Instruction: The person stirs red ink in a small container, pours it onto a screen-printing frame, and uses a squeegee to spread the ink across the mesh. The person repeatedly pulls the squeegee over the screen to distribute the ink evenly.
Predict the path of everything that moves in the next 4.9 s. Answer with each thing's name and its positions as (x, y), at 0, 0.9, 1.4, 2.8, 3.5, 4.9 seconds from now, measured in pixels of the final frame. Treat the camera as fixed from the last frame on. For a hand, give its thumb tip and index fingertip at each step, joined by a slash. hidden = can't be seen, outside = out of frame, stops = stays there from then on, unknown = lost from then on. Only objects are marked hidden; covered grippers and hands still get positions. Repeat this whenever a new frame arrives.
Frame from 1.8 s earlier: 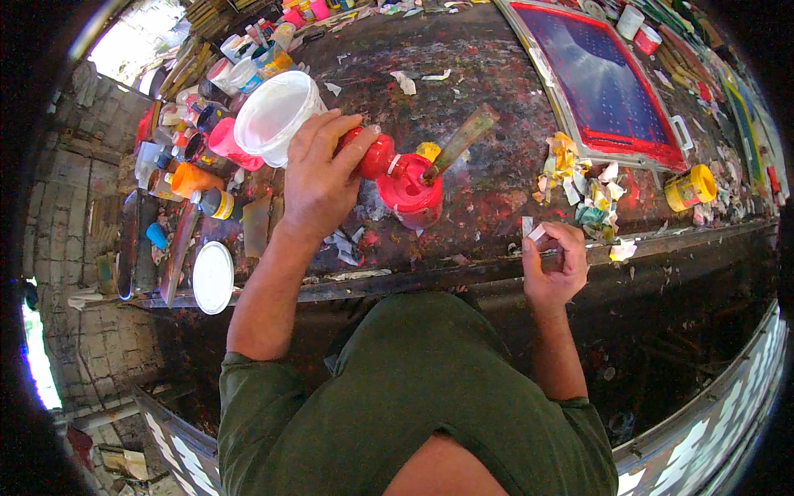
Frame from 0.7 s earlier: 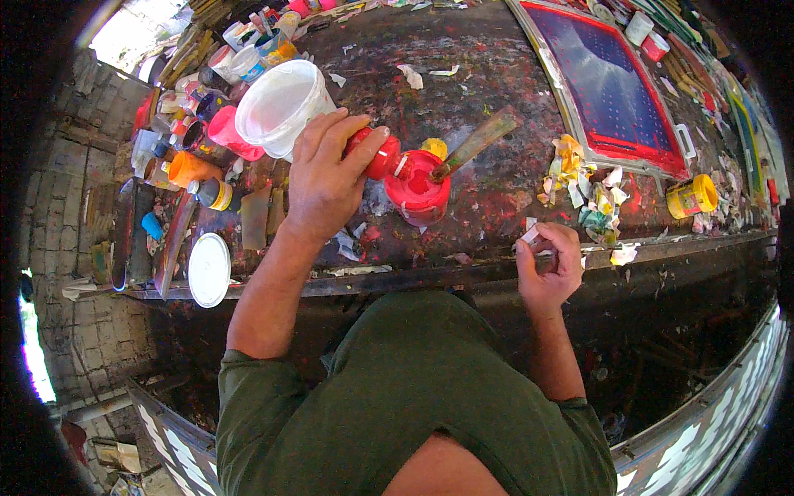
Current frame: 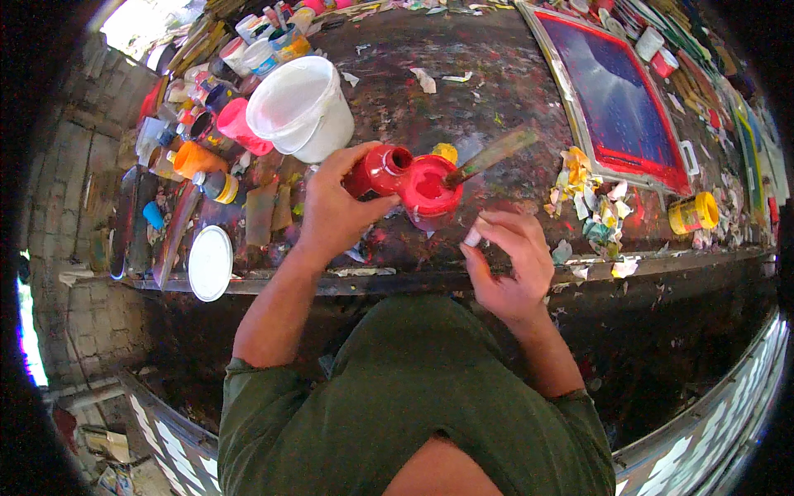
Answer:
small red pigment bottle: (376, 172) (229, 244) (240, 168) stops
small white bottle cap: (474, 237) (193, 251) (236, 157) (229, 155) stops
red ink jar: (431, 191) (431, 191) (431, 191) (430, 195) (442, 235) (440, 244)
flat stirring stick: (491, 155) (491, 155) (491, 155) (454, 163) (483, 220) (466, 249)
left hand: (394, 201)/(379, 147) (329, 241)/(304, 202) (287, 159)/(258, 155) (443, 236)/(421, 171) (461, 271)/(455, 204) (456, 276)/(456, 215)
right hand: (470, 241)/(483, 225) (327, 234)/(304, 213) (326, 253)/(300, 229) (503, 119)/(462, 130) (525, 216)/(476, 227) (513, 253)/(455, 259)

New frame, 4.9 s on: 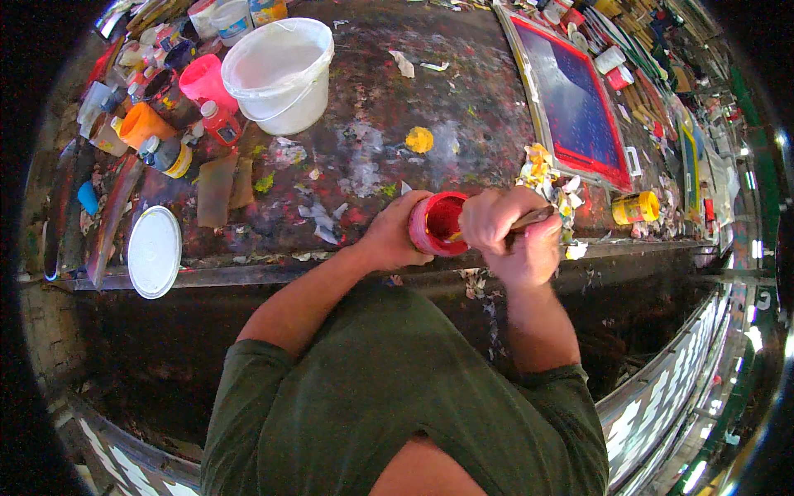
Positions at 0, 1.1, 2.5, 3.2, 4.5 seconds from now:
red ink jar: (442, 223) (445, 223) (446, 224) (445, 223) (554, 262)
flat stirring stick: (506, 226) (525, 214) (526, 210) (513, 210) (624, 331)
left hand: (431, 257)/(434, 197) (430, 257)/(433, 198) (430, 256)/(432, 196) (429, 256)/(432, 196) (490, 280)/(504, 218)
right hand: (570, 229)/(495, 235) (581, 222)/(509, 224) (594, 227)/(517, 217) (594, 222)/(517, 221) (682, 424)/(653, 373)

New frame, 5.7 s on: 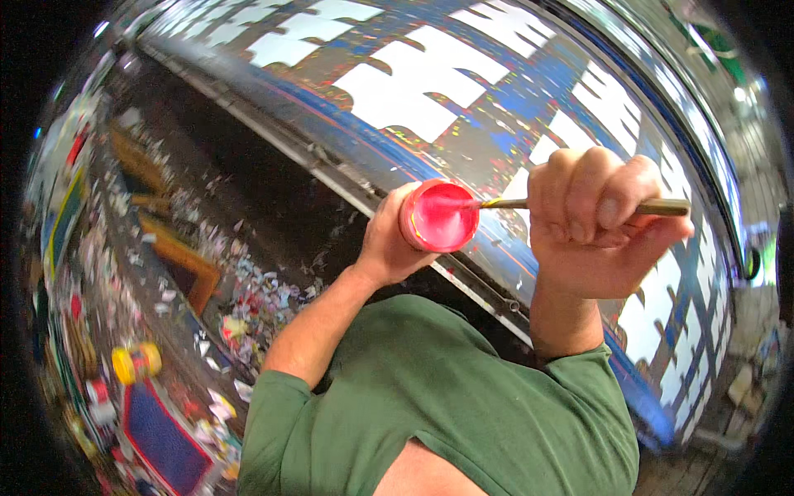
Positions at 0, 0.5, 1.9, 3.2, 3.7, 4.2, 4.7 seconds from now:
red ink jar: (439, 216) (453, 207) (452, 216) (458, 221) (451, 217) (456, 217) (458, 220)
flat stirring stick: (552, 205) (483, 167) (449, 162) (472, 158) (445, 161) (475, 154) (473, 159)
left hand: (443, 243)/(425, 183) (436, 238)/(457, 181) (442, 237)/(466, 195) stops
right hand: (670, 227)/(575, 220) (528, 190)/(474, 183) (503, 166)/(453, 182) (538, 162)/(471, 175) (507, 171)/(457, 184) (521, 171)/(471, 181) (521, 165)/(466, 185)

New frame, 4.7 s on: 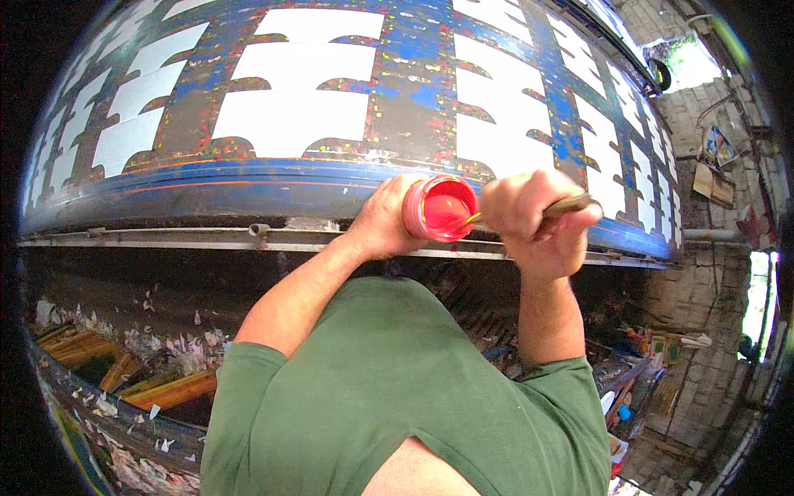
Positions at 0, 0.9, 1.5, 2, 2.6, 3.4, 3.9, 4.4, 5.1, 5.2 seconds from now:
flat stirring stick: (527, 210) (520, 220) (521, 214) (509, 206) (528, 204) (543, 204) (528, 213) (544, 202) (515, 197) (498, 221)
right hand: (605, 232)/(517, 229) (606, 236)/(512, 234) (604, 227)/(516, 232) (604, 235)/(509, 231) (575, 224)/(510, 222) (649, 221)/(588, 207) (637, 231)/(568, 200) (649, 221)/(562, 215) (599, 224)/(508, 208) (586, 228)/(494, 225)

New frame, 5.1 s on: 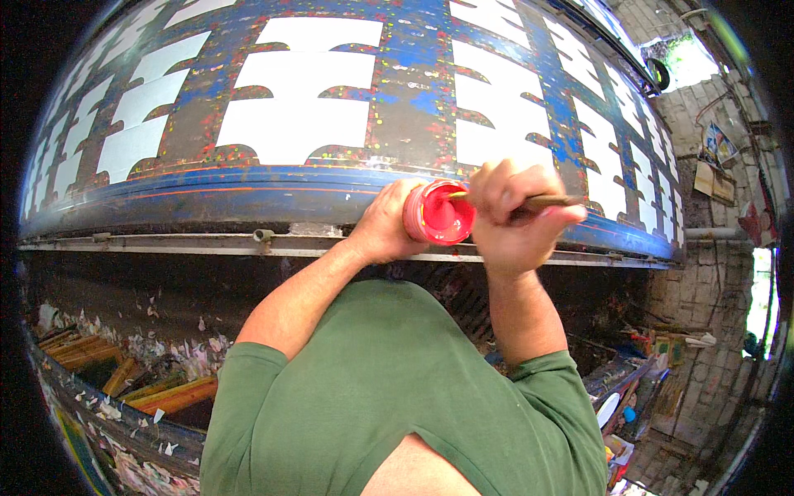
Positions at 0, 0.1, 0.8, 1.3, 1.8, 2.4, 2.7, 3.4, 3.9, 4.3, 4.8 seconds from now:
flat stirring stick: (511, 198) (495, 222) (505, 226) (515, 203) (513, 212) (502, 223) (493, 228) (537, 249) (530, 249) (540, 219) (527, 256)
left hand: (437, 236)/(437, 190) (437, 234)/(438, 192) (435, 238)/(435, 187) (436, 234)/(435, 188) (435, 235)/(434, 189) (436, 240)/(436, 188) (435, 239)/(432, 187) (438, 228)/(423, 173) (440, 234)/(427, 180) stops
right hand: (593, 222)/(504, 210) (580, 227)/(492, 226) (593, 234)/(503, 236) (599, 235)/(508, 223) (599, 226)/(505, 224) (593, 230)/(503, 236) (587, 239)/(495, 242) (657, 317)/(533, 283) (589, 335)/(506, 263) (682, 220)/(642, 219) (647, 310)/(539, 276)

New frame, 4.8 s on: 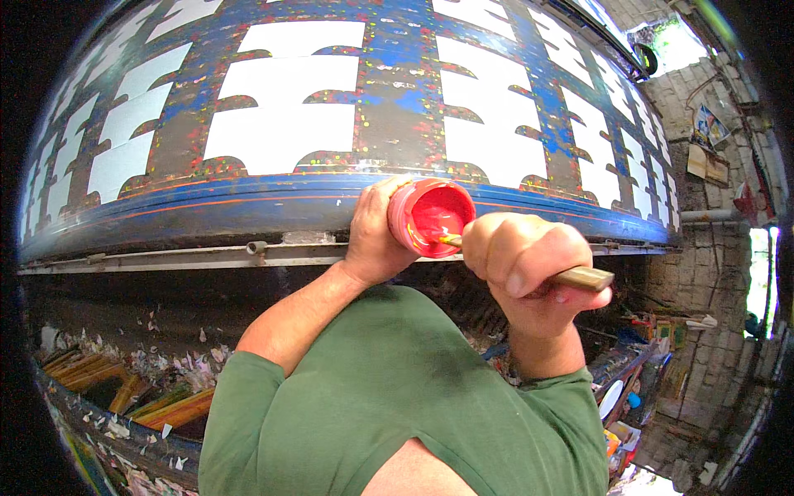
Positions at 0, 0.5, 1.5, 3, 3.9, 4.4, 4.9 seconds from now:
red ink jar: (433, 217) (377, 210) (351, 349) outside outside stops
flat stirring stick: (521, 258) (493, 227) (512, 397) outside outside stops
left hand: (439, 233)/(418, 180) (388, 216)/(344, 171) (361, 313)/(303, 362) outside (481, 482)/(497, 492) outside outside
right hand: (645, 310)/(534, 281) (653, 356)/(503, 297) (643, 121)/(584, 208) outside outside (285, 481)/(278, 492) (214, 418)/(205, 423)

